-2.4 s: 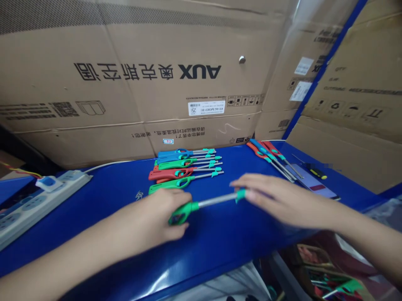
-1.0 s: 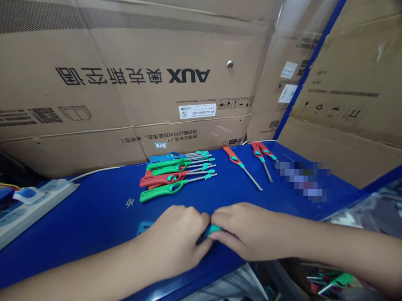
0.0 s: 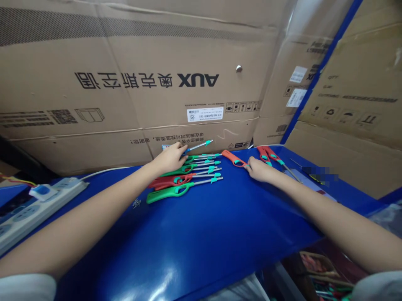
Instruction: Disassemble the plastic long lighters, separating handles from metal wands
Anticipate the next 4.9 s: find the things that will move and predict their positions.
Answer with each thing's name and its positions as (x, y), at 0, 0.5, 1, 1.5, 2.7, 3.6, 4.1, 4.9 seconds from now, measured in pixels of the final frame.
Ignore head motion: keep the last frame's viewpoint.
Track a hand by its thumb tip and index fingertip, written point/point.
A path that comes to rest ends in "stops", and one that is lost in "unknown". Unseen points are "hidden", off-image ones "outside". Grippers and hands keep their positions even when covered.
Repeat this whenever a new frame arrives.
orange long lighter: (239, 162) (191, 193) (177, 234) (180, 167) (178, 172) stops
red long lighter: (264, 156) (264, 156) (264, 156) (264, 157) (188, 226) (184, 234) (184, 156) (180, 159)
red long lighter: (273, 156) (273, 156) (273, 156) (273, 156) (273, 156) (273, 156) (245, 178) (179, 232)
left hand: (187, 156)/(187, 149) (219, 200)/(215, 188) (179, 243)/(173, 255) (186, 175)/(187, 172) (221, 225)/(223, 211) (193, 237)/(182, 240) (186, 164)/(186, 156) (183, 241)/(176, 246)
right hand: (245, 166)/(247, 168) (223, 196)/(225, 195) (236, 240)/(246, 244) (262, 162)/(266, 162) (226, 228)/(228, 232) (241, 229)/(244, 237) unknown

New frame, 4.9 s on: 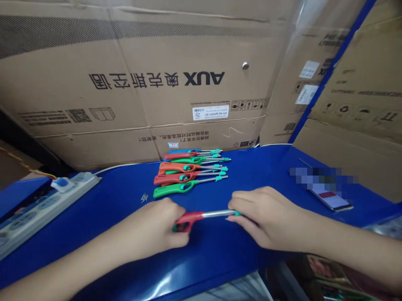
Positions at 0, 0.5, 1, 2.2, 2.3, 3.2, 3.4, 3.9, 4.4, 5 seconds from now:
red long lighter: (184, 221) (191, 207) (194, 205) (192, 202) (191, 202) (176, 175) (164, 178) (185, 201) (166, 182) (180, 168)
metal lighter wand: hidden hidden hidden hidden hidden (219, 184) (220, 182) (222, 182) (225, 163) (216, 175)
left hand: (188, 233)/(181, 237) (177, 211)/(190, 204) (189, 211)/(193, 204) (193, 209)/(195, 197) (193, 208)/(194, 196) (181, 188)/(179, 181) (176, 190)/(173, 185) (188, 201)/(185, 205) (175, 188)/(168, 191) (199, 174)/(195, 165)
right hand: (227, 220)/(235, 223) (223, 193)/(223, 192) (196, 216)/(203, 198) (192, 218)/(200, 198) (195, 217)/(200, 194) (201, 187)/(205, 193) (202, 188)/(205, 192) (203, 186)/(206, 190) (211, 162)/(218, 169) (208, 166)/(211, 174)

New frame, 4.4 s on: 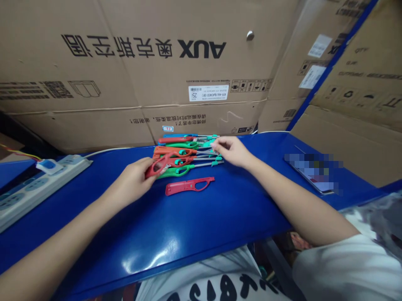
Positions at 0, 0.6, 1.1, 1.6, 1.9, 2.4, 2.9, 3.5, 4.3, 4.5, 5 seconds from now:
red long lighter: (160, 166) (174, 151) (191, 175) (195, 186) (198, 183) (181, 200) (116, 152) (112, 155) stops
green long lighter: (177, 171) (177, 171) (177, 171) (177, 171) (177, 171) (189, 172) (195, 188) (195, 198) (192, 181) (172, 164) (173, 178)
metal lighter wand: (221, 145) (212, 158) (267, 144) (271, 150) stops
metal lighter wand: hidden hidden hidden hidden hidden hidden hidden hidden (231, 183) (228, 181) (226, 168)
left hand: (169, 173)/(163, 176) (194, 159)/(190, 150) (190, 181)/(196, 176) (191, 193)/(192, 182) (194, 188)/(199, 180) (166, 206)/(181, 198) (120, 156)/(116, 154) (185, 190)/(188, 177) (193, 190)/(192, 179) (180, 177)/(176, 167) (185, 181)/(184, 180)
right hand: (207, 147)/(214, 154) (203, 150)/(206, 160) (257, 139)/(263, 136) (228, 141)/(227, 141) (205, 164)/(203, 161) (220, 168)/(220, 170) (204, 199)/(202, 186) (204, 213)/(201, 194) (205, 181)/(205, 182) (203, 181)/(206, 182) (207, 173)/(211, 175)

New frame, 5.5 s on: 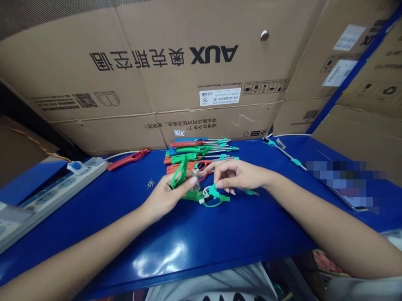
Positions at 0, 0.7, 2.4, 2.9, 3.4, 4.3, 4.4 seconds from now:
green long lighter: (181, 172) (205, 186) (128, 162) (122, 165) stops
red long lighter: (193, 178) (193, 178) (203, 212) (199, 206) (199, 203) (184, 171) (181, 173)
metal lighter wand: (236, 186) (274, 149) (278, 159) stops
left hand: (197, 177)/(198, 176) (199, 194)/(209, 174) (136, 161)/(128, 156) (198, 215)/(200, 209) (199, 208)/(201, 203) (189, 182)/(187, 173) (188, 185)/(186, 172)
right hand: (216, 187)/(219, 186) (264, 146)/(262, 147) (225, 209)/(217, 191) (210, 220)/(212, 197) (210, 213)/(215, 195) (212, 183)/(217, 184) (212, 181)/(217, 182)

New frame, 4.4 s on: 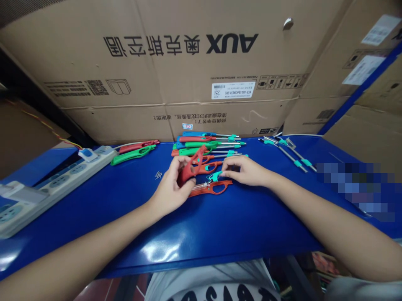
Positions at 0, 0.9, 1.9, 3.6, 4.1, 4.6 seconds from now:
orange long lighter: (198, 160) (198, 160) (198, 160) (213, 189) (211, 193) (212, 194)
red long lighter: (193, 165) (195, 164) (210, 180) (133, 161) stops
metal lighter wand: (237, 173) (243, 180) (289, 146) (295, 155) stops
left hand: (196, 178)/(195, 165) (214, 174)/(212, 173) (204, 186)/(210, 174) (128, 168)/(130, 157) (171, 168)/(173, 164) (208, 200)/(211, 193)
right hand: (220, 175)/(224, 176) (219, 177)/(224, 178) (278, 144)/(278, 142) (220, 200)/(221, 182) (219, 205)/(223, 185) (217, 209)/(225, 190)

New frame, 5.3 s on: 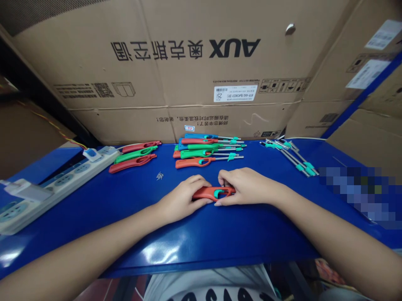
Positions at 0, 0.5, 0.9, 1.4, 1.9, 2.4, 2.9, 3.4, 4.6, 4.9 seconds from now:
orange long lighter: (214, 193) (206, 180) (187, 161) (202, 185) (175, 152) (192, 172) (204, 188) (201, 185) (141, 148) (138, 144)
orange long lighter: (199, 162) (199, 162) (199, 162) (199, 162) (199, 162) (199, 162) (199, 162) (199, 162) (216, 179) (214, 180)
metal lighter wand: hidden hidden (239, 178) (240, 176) (252, 155) (230, 185) (241, 185) hidden (291, 152) (291, 152)
left hand: (212, 199)/(214, 192) (209, 187)/(205, 180) (194, 169)/(189, 164) (206, 188)/(203, 190) (192, 160)/(187, 163) (214, 178)/(210, 181) (208, 195)/(205, 188) (198, 197)/(205, 184) (141, 160)/(138, 154) (144, 148)/(140, 142)
right hand: (217, 207)/(222, 187) (222, 180)/(223, 180) (225, 177)/(227, 180) (220, 178)/(226, 182) (235, 151)/(238, 159) (208, 190)/(211, 186) (221, 190)/(231, 188) unknown

